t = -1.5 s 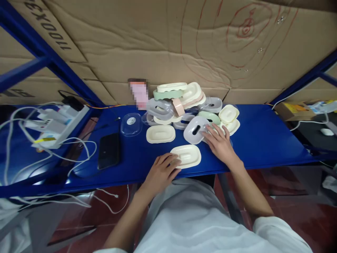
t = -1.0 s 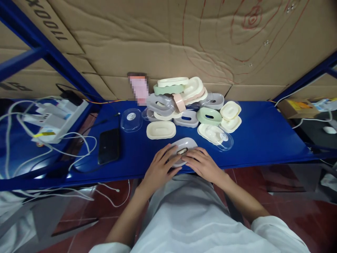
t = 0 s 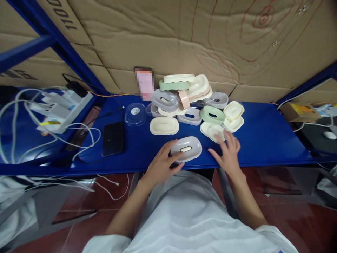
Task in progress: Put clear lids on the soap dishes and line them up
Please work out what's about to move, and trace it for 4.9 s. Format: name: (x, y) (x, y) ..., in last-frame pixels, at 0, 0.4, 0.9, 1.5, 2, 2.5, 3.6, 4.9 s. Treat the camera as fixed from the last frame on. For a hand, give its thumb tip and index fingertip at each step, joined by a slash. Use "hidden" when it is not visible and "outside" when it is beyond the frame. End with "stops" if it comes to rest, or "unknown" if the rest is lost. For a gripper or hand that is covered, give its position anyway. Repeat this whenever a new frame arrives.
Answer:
gray slotted soap dish: (186, 149) (187, 153) (186, 154) (255, 147) (261, 123) stops
clear plastic lid: (221, 136) (189, 149) (187, 152) (255, 145) (261, 121) stops
cream soap dish tray: (211, 131) (211, 131) (211, 131) (211, 131) (210, 132) (185, 155) hidden hidden
green slotted soap dish: (212, 115) (212, 115) (212, 115) (212, 115) (212, 115) (212, 121) (185, 149) (187, 150)
clear plastic lid: (135, 114) (135, 114) (135, 114) (135, 114) (135, 114) (135, 114) (135, 114) (138, 129)
left hand: (180, 161)/(185, 154) (181, 164)/(178, 141) (180, 165)/(181, 145) (179, 160)/(182, 152) (179, 158)/(182, 147) (182, 167)/(184, 153) (179, 159)/(183, 153) (146, 138)/(140, 131)
right hand: (210, 149)/(213, 135) (199, 161)/(193, 148) (194, 166)/(187, 157) (255, 157)/(260, 146) (214, 147)/(212, 139) (216, 131)/(214, 126) (207, 123)/(207, 112) (196, 164)/(192, 156)

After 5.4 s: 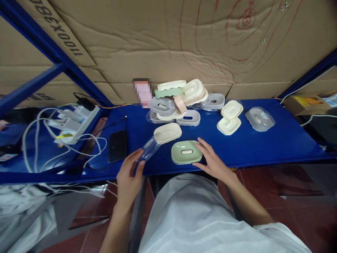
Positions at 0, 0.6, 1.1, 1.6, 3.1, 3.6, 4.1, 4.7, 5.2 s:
gray slotted soap dish: (260, 120) (260, 120) (260, 120) (260, 120) (254, 109) (259, 139) (202, 156) (155, 165) (136, 152)
clear plastic lid: (261, 118) (261, 118) (261, 118) (261, 118) (254, 107) (259, 138) (202, 155) (155, 164) (135, 150)
green slotted soap dish: (186, 152) (187, 152) (187, 152) (218, 148) (255, 126) (255, 126) (181, 163) (137, 130) (132, 123)
clear plastic lid: (149, 149) (187, 149) (188, 150) (220, 145) (256, 123) (256, 123) (181, 161) (136, 128) (131, 121)
left hand: (143, 162)/(144, 153) (180, 163)/(183, 155) (182, 163)/(184, 159) (180, 163)/(183, 153) (171, 153)/(171, 143) (202, 169)/(206, 157) (183, 178)/(179, 161) (138, 140)/(131, 128) (146, 163)/(146, 152)
right hand: (194, 164)/(194, 143) (198, 164)/(193, 153) (198, 165)/(194, 154) (221, 160)/(226, 146) (252, 100)/(263, 102) (252, 137)/(264, 128) (201, 170)/(204, 148) (159, 186)/(155, 162) (170, 153)/(165, 140)

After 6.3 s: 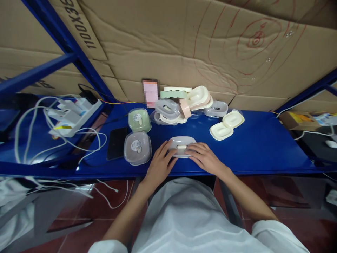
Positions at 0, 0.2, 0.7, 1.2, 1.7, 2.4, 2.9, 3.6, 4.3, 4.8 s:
gray slotted soap dish: (182, 147) (182, 147) (182, 147) (182, 148) (184, 154) (184, 155) (183, 155) (176, 147) (133, 116) (134, 115)
clear plastic lid: hidden hidden hidden (193, 114) (185, 151) (184, 153) (184, 153) (177, 146) (132, 113) (133, 113)
gray slotted soap dish: (167, 108) (167, 108) (167, 108) (167, 108) (167, 108) (167, 108) (167, 108) (167, 108) (167, 108) (157, 130)
peach slotted soap dish: (185, 108) (185, 108) (189, 112) (193, 115) (201, 129) stops
left hand: (176, 158)/(178, 150) (176, 158)/(179, 151) (176, 159)/(178, 152) (176, 159)/(177, 152) (178, 163)/(176, 146) (178, 165)/(178, 146) (179, 165)/(177, 146) (170, 159)/(160, 143) (142, 124)/(124, 117) (143, 129)/(134, 119)
right hand: (191, 157)/(184, 153) (190, 148)/(185, 139) (179, 114)/(177, 102) (198, 112)/(195, 109) (196, 163)/(193, 153) (195, 166)/(183, 163) (191, 167)/(184, 155) (195, 166)/(197, 149) (191, 162)/(186, 151) (165, 148)/(157, 137)

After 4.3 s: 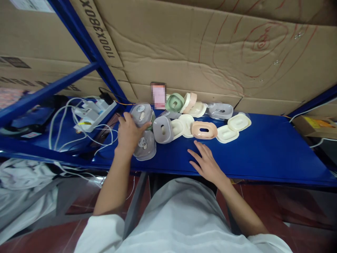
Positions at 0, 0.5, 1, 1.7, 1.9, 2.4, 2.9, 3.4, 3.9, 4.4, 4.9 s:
gray slotted soap dish: (163, 130) (162, 129) (200, 135) (190, 153) (183, 156) (182, 157) (180, 156) (179, 158) (182, 154) (181, 154) (177, 136)
cream soap dish tray: (177, 129) (177, 129) (184, 144) (180, 161) hidden hidden hidden hidden hidden hidden hidden
clear plastic lid: hidden hidden (168, 118) (168, 118) (168, 118) (168, 118) (177, 124) (181, 154) (183, 151) (182, 151) (177, 133)
gray slotted soap dish: (172, 115) (172, 115) (172, 115) (172, 115) (172, 115) (172, 115) (177, 130) (185, 133) stops
left hand: (149, 123)/(134, 116) (149, 128)/(142, 118) (182, 149)/(183, 141) (179, 170)/(180, 153) (177, 167)/(180, 158) (177, 166)/(179, 161) (176, 166)/(178, 160) (176, 165)/(170, 154) (177, 163)/(174, 147) (176, 163)/(173, 148) (169, 161)/(163, 150)
right hand: (192, 161)/(188, 150) (168, 146)/(162, 136) (205, 152)/(201, 141) (201, 168)/(194, 159) (194, 171)/(185, 163) (176, 130)/(171, 123) (180, 118)/(176, 117) (181, 166)/(181, 157) (183, 165)/(176, 153) (186, 164)/(179, 153) (181, 147)/(179, 133)

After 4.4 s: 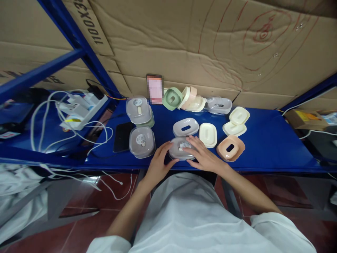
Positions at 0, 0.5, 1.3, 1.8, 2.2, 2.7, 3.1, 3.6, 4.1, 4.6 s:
gray slotted soap dish: (182, 150) (177, 131) (163, 116) stops
clear plastic lid: (183, 147) (177, 128) (163, 113) stops
gray slotted soap dish: (186, 128) (185, 128) (183, 128) (180, 147) (188, 145) (181, 145) (182, 148) stops
cream soap dish tray: (207, 135) (207, 135) (207, 135) (207, 137) (191, 164) (188, 161) hidden hidden hidden hidden
clear plastic lid: hidden hidden hidden hidden hidden hidden (216, 104) (216, 104) (218, 113) (182, 147)
left hand: (177, 159)/(173, 144) (170, 157)/(164, 146) (174, 159)/(178, 151) (175, 158)/(179, 152) (181, 154)/(185, 150) (183, 159)/(185, 153) (181, 161)/(185, 154) (177, 160)/(183, 154) (175, 159)/(180, 150) (173, 159)/(172, 141)
right hand: (187, 160)/(180, 149) (182, 143)/(180, 128) (175, 135)/(177, 123) (204, 152)/(202, 144) (208, 157)/(203, 149) (187, 164)/(185, 151) (191, 156)/(184, 152) (202, 124)/(201, 110) (219, 123)/(222, 109) (188, 162)/(183, 147)

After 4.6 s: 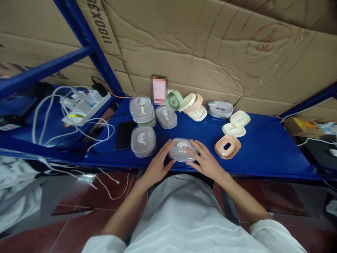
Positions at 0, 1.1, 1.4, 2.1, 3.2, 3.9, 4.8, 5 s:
gray slotted soap dish: (183, 151) (168, 140) stops
clear plastic lid: (183, 148) (168, 137) stops
peach slotted soap dish: (227, 147) (227, 147) (227, 147) (211, 143) (207, 152) (209, 147) (205, 156) (204, 154)
cream soap dish tray: (234, 130) (234, 130) (234, 130) (234, 130) (229, 135) (208, 156) hidden hidden
left hand: (174, 159)/(173, 141) (171, 157)/(174, 153) (184, 166)/(188, 160) (199, 172)/(204, 157) (198, 165)/(201, 158) (201, 158)/(204, 152) (196, 166)/(197, 160) (195, 165)/(197, 156)
right hand: (188, 163)/(184, 148) (176, 123)/(173, 118) (179, 122)/(176, 117) (232, 140)/(228, 131) (230, 147)/(229, 140) (214, 158)/(213, 147) (216, 111)/(218, 99) (221, 111)/(225, 102)

